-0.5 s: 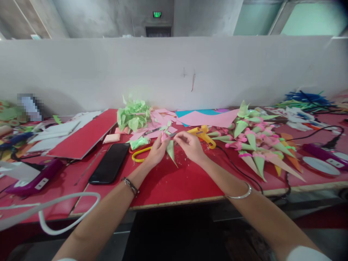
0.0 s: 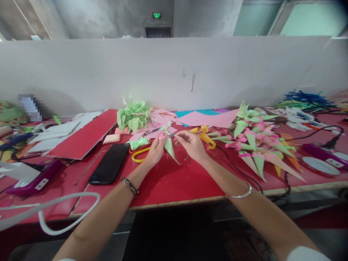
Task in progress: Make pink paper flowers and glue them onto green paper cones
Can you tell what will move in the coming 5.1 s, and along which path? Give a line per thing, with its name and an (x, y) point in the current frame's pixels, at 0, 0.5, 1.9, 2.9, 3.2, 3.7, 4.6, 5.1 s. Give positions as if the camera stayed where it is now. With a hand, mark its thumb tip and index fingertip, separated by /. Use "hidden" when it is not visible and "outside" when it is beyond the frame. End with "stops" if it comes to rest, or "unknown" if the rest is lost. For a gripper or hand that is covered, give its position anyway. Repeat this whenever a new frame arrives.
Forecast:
right hand: (176, 137)/(176, 138) (174, 142)/(171, 136) (176, 139)/(174, 136) (177, 138)/(176, 141) (175, 139)/(173, 137) (175, 139)/(175, 142) (171, 146)/(171, 142) (171, 144)/(172, 144)

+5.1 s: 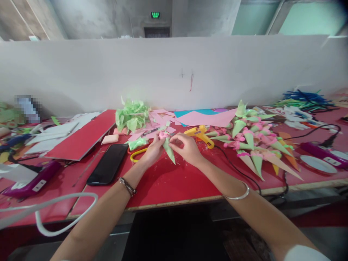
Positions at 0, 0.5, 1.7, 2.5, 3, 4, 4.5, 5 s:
green paper cone with pink flower: (168, 147) (168, 146) (155, 147) (159, 150) stops
left hand: (166, 137)/(164, 134) (166, 136)/(163, 134) (158, 132)/(163, 134) (170, 141)/(167, 143) (168, 141)/(169, 144) (169, 139)/(171, 140) (168, 138)/(169, 138) (169, 142)/(167, 141)
right hand: (169, 144)/(170, 144) (173, 142)/(173, 144) (171, 143)/(167, 140) (174, 140)/(168, 136) (173, 140)/(169, 138) (170, 145)/(170, 144) (173, 143)/(175, 147) (174, 145)/(176, 147)

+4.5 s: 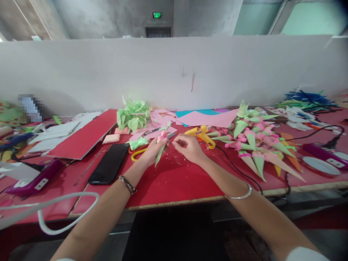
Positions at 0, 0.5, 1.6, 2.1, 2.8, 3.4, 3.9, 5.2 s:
green paper cone with pink flower: (161, 149) (161, 149) (167, 150) (167, 148) (168, 149) (167, 143) (169, 141) (172, 136)
left hand: (169, 138)/(171, 138) (171, 142)/(168, 141) (170, 141)/(170, 144) (174, 153)/(174, 150) (175, 155)/(174, 152) (174, 142)/(172, 145) (174, 150)/(175, 149) (176, 151)/(175, 157)
right hand: (174, 143)/(176, 147) (175, 145)/(177, 146) (170, 147)/(169, 138) (170, 147)/(168, 143) (173, 142)/(173, 145) (174, 140)/(176, 145) (169, 148)/(167, 139) (170, 145)/(170, 144)

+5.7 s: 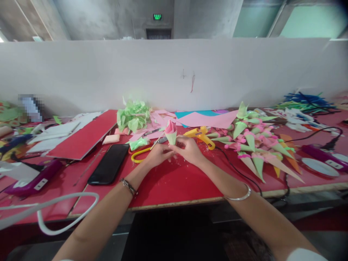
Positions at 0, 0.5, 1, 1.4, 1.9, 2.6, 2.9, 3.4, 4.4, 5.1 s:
green paper cone with pink flower: (171, 136) (171, 137) (174, 146) (181, 139) (172, 148) (183, 155) (185, 159) stops
small bag of green balls: (138, 144) (138, 144) (138, 144) (138, 144) (142, 143) (163, 146) (163, 146) (164, 146) (166, 149) (166, 144)
left hand: (177, 152)/(176, 158) (174, 151)/(174, 158) (167, 149)/(169, 153) (167, 147)/(170, 142) (148, 147)/(146, 140) (168, 151)/(167, 140) (169, 149)/(167, 134) (168, 148)/(164, 130) (169, 151)/(169, 133) (169, 146)/(169, 135)
right hand: (170, 145)/(171, 147) (169, 148)/(169, 148) (169, 150)/(167, 148) (171, 145)/(173, 148) (170, 154)/(176, 157) (170, 148)/(165, 146) (170, 147)/(165, 144) (169, 147)/(163, 141) (171, 152)/(166, 148) (174, 142)/(171, 143)

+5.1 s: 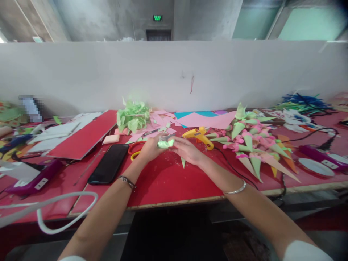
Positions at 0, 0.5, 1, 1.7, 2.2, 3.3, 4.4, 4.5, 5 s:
small bag of green balls: (165, 144) (154, 144) (144, 145) stops
left hand: (168, 146)/(169, 135) (156, 145)/(151, 128) (168, 148)/(169, 135) (167, 148)/(169, 135) (167, 147)/(169, 136) (167, 148)/(171, 140) (165, 145)/(170, 143) (158, 140)/(162, 137) (123, 157)/(120, 140)
right hand: (173, 142)/(170, 143) (173, 141)/(176, 140) (175, 138)/(176, 138) (175, 138)/(175, 142) (179, 133)/(177, 139) (180, 134)/(175, 141) (176, 138)/(173, 137) (176, 138)/(173, 137) (174, 141)/(171, 141)

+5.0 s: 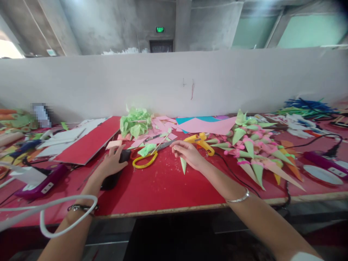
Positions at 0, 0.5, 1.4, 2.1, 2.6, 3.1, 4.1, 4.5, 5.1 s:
green paper cone with pink flower: (183, 162) (183, 158) (165, 145) (167, 147) (168, 148) (169, 149) (172, 155) (172, 155) hidden
small bag of green balls: (147, 150) (147, 150) (147, 150) (147, 150) (147, 150) (147, 150) (152, 147) (168, 151) (170, 153)
small green ball: hidden hidden (177, 143) (179, 142) (179, 144) (179, 146) (184, 156) hidden hidden
left hand: (125, 162)/(123, 146) (185, 165)/(179, 152) (165, 152)/(163, 148) (168, 155)/(168, 150) (169, 157)/(170, 153) (170, 159)/(170, 156) (155, 149)/(150, 145) (170, 156)/(167, 145) (173, 159)/(169, 147)
right hand: (174, 147)/(171, 147) (180, 139)/(178, 144) (175, 144)/(176, 142) (181, 143)/(178, 140) (180, 145)/(179, 142) (181, 147)/(179, 144) (186, 145)/(184, 146) (178, 152)/(174, 147) (177, 152)/(175, 153)

